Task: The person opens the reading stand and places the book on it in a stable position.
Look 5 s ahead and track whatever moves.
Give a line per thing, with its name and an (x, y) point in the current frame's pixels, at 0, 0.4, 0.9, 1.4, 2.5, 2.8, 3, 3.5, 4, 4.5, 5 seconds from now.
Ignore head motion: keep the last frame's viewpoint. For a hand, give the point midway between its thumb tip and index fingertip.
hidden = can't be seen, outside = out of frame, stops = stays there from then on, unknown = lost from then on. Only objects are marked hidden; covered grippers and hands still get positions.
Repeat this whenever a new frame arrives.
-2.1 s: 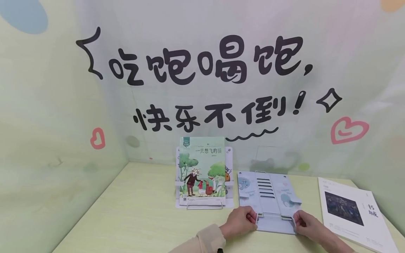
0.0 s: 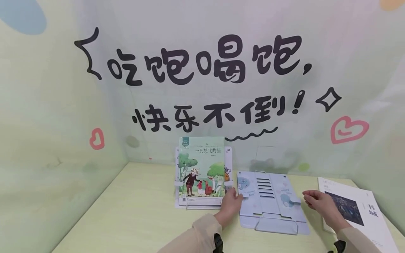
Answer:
light blue folding reading stand: (269, 197) (268, 198) (268, 198) (271, 197) (274, 197) (276, 197) (275, 196) (274, 197) (274, 200) (274, 205) (277, 208)
left hand: (233, 190) (236, 188) (235, 188) (237, 186) (238, 187) (239, 187) (239, 186) (238, 174) (269, 163) (296, 173) (301, 182)

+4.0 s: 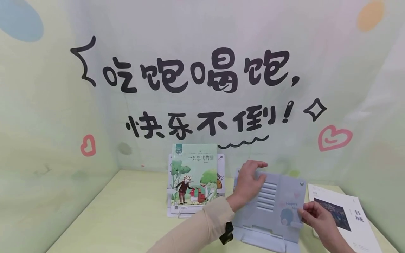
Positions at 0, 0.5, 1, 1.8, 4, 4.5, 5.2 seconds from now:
light blue folding reading stand: (266, 206) (265, 211) (268, 214) (274, 219) (270, 222) (269, 220) (269, 219)
left hand: (260, 169) (286, 179) (291, 188) (299, 201) (288, 213) (279, 208) (273, 203)
right hand: (294, 210) (294, 214) (296, 220) (307, 213) (309, 222) (321, 232) (306, 235)

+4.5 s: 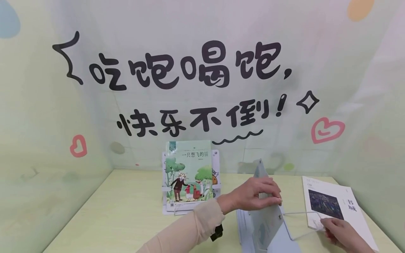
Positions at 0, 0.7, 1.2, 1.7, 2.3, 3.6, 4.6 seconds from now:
left hand: (273, 202) (267, 198) (268, 198) (267, 199) (270, 200) (274, 204) (280, 211)
right hand: (315, 224) (300, 227) (290, 239) (282, 240) (281, 242) (274, 243) (270, 242)

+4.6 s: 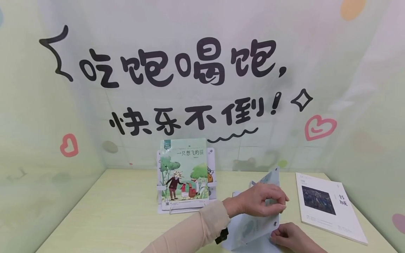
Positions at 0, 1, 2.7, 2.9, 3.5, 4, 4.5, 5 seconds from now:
light blue folding reading stand: (254, 217) (254, 218) (257, 212) (256, 211) (257, 210) (257, 211) (262, 207) (263, 199)
left hand: (275, 208) (278, 210) (250, 172) (253, 173) (259, 178) (258, 178) (243, 174) (231, 174)
right hand: (265, 238) (266, 239) (256, 250) (249, 239) (247, 231) (249, 230) (271, 233) (290, 217)

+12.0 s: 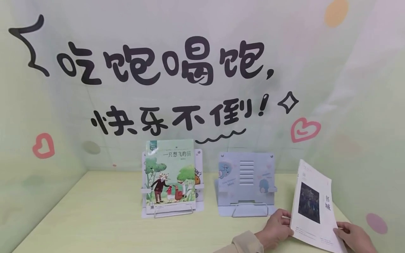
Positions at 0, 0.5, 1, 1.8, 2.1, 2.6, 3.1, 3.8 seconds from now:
white book with dark cover picture: (315, 207) (313, 202) (301, 184) (260, 151) (252, 152) (251, 157) (250, 164) (246, 167)
left hand: (287, 226) (280, 224) (271, 203) (228, 167) (222, 166) (220, 170) (220, 177) (217, 178)

